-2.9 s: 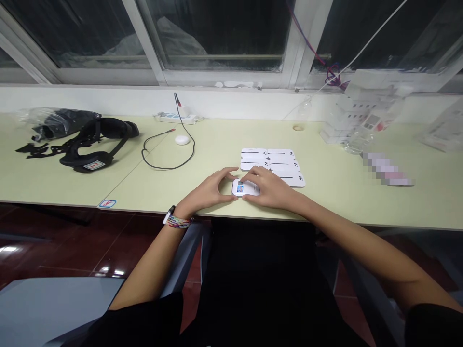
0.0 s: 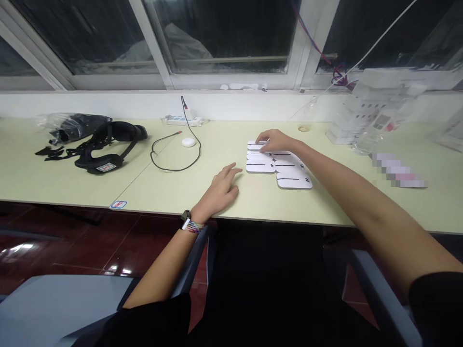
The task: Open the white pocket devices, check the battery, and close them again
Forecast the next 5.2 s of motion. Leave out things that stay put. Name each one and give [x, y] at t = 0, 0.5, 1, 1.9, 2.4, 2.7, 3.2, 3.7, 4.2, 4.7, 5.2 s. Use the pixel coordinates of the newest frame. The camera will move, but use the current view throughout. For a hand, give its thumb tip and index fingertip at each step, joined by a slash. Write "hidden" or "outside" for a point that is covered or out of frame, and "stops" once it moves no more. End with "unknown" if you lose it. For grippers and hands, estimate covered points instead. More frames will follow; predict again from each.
white pocket device: [260, 145] [259, 146] [260, 152] stops
white pocket device: [260, 154] [260, 154] [261, 161] stops
white pocket device: [260, 166] [260, 166] [261, 174] [262, 179] [261, 190] [260, 188] [258, 192] [258, 192] [257, 193] stops
left hand: [235, 187]/[243, 171] [235, 186]/[244, 175] [234, 186]/[246, 171] [246, 191]/[253, 178] [251, 197]/[254, 188] [246, 183]/[245, 187] [253, 200]/[253, 171] [249, 202]/[256, 173] [249, 202]/[258, 170] [248, 201]/[256, 174] [249, 201]/[256, 177]
right hand: [261, 151]/[256, 145] [262, 149]/[256, 146] [263, 154]/[256, 151] [267, 161]/[263, 161] [268, 197]/[260, 189] [268, 189]/[255, 178] [274, 194]/[263, 194] [274, 198]/[266, 198] [273, 197]/[268, 200] [270, 192]/[258, 197] [270, 186]/[254, 189]

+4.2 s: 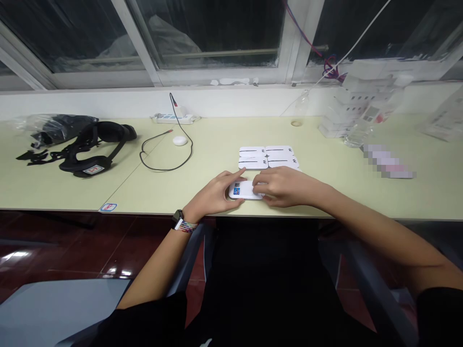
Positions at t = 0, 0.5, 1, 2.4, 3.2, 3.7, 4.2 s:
white back cover with blue label: [247, 190] [246, 189] [244, 187] [276, 154] [283, 159] stops
left hand: [243, 199]/[251, 167] [242, 199]/[249, 171] [242, 199]/[249, 174] [237, 198]/[240, 165] [238, 197]/[240, 166] [239, 196]/[242, 168] [239, 197]/[238, 163]
right hand: [266, 193]/[262, 197] [263, 189]/[252, 194] [263, 183]/[247, 186] [267, 174]/[265, 174] [240, 190]/[242, 188] [241, 186]/[241, 186] [241, 193]/[238, 189]

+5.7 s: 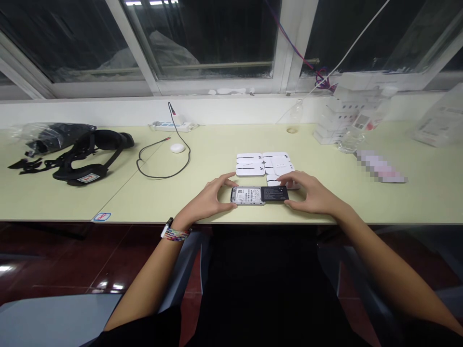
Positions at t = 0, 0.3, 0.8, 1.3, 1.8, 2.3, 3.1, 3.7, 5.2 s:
white back cover with blue label: [281, 165] [281, 165] [281, 165] [281, 165] [281, 165] [281, 165] [283, 161] [241, 197] [246, 194]
black battery: [275, 194] [275, 194] [262, 189] [254, 187] [248, 194] [245, 194] [248, 195] hidden hidden
left hand: [236, 205]/[237, 174] [236, 205]/[237, 174] [236, 204]/[238, 174] [237, 205]/[238, 174] [237, 204]/[238, 174] [238, 205]/[239, 174] [237, 205]/[238, 175] [237, 204]/[238, 174] [237, 204]/[239, 183]
right hand: [287, 201]/[278, 184] [286, 201]/[278, 184] [269, 191]/[265, 170] [249, 193]/[245, 183] [248, 188]/[239, 188] [249, 211]/[238, 201] [280, 163]/[286, 149] [239, 208]/[235, 191] [250, 204]/[251, 168]

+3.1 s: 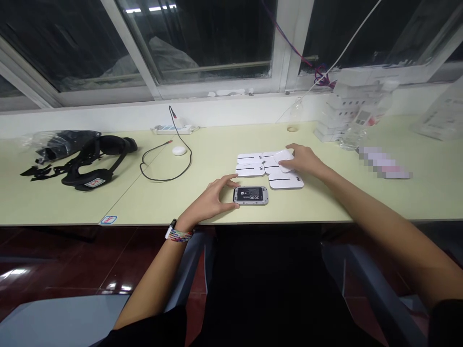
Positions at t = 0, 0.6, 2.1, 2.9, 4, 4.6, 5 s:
white pocket device: [250, 196] [248, 197] [248, 194] [250, 196] [257, 181] [252, 148] [251, 149]
white back cover with blue label: [284, 160] [243, 197] [248, 194] [249, 196] hidden hidden hidden
left hand: [239, 205]/[239, 175] [239, 204]/[239, 174] [239, 204]/[241, 183] [238, 205]/[244, 189] [255, 193]/[265, 173] [253, 153]/[260, 145] [254, 151]/[258, 146]
right hand: [281, 162]/[287, 147] [242, 208]/[237, 192] [252, 204]/[251, 168] [258, 204]/[246, 186] [261, 183]/[261, 179] [274, 169]/[274, 158] [275, 167]/[274, 158]

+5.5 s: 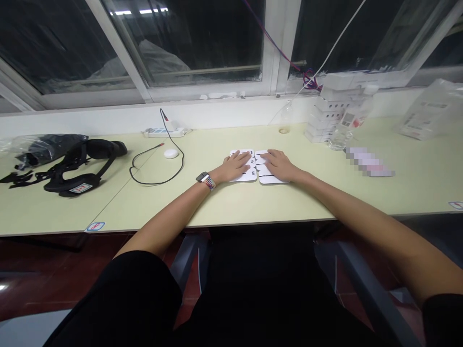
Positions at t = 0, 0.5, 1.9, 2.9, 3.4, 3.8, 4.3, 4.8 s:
left hand: [250, 166]/[254, 155] [251, 167]/[255, 159] [227, 159]/[228, 152] [228, 158]/[226, 151] [228, 158]/[228, 152] [228, 159]/[228, 152] [226, 158]/[228, 152] [224, 157]/[228, 152]
right hand: [266, 161]/[260, 156] [262, 161]/[259, 156] [279, 154]/[277, 153] [279, 154]/[278, 157] [279, 154]/[279, 159] [279, 154]/[278, 158] [285, 154]/[278, 151] [285, 155]/[278, 152]

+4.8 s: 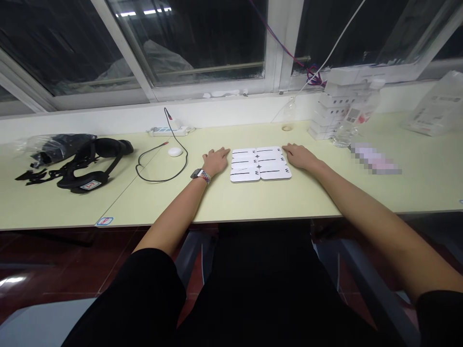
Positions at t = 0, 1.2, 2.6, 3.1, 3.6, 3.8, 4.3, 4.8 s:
white pocket device: [276, 173] [276, 173] [276, 173] [276, 176] [283, 185] [277, 188] [266, 199] [265, 200]
left hand: [226, 155]/[230, 149] [228, 154]/[230, 150] [225, 160]/[228, 153] [220, 188]/[221, 185] [247, 211]/[253, 207] [263, 206]/[277, 183] [262, 210]/[267, 185] [262, 211]/[264, 185]
right hand: [287, 152]/[281, 149] [287, 152]/[281, 150] [285, 155]/[277, 151] [286, 189]/[278, 182] [296, 190]/[287, 185] [292, 188]/[285, 189] [281, 193]/[271, 192] [287, 204]/[279, 207]

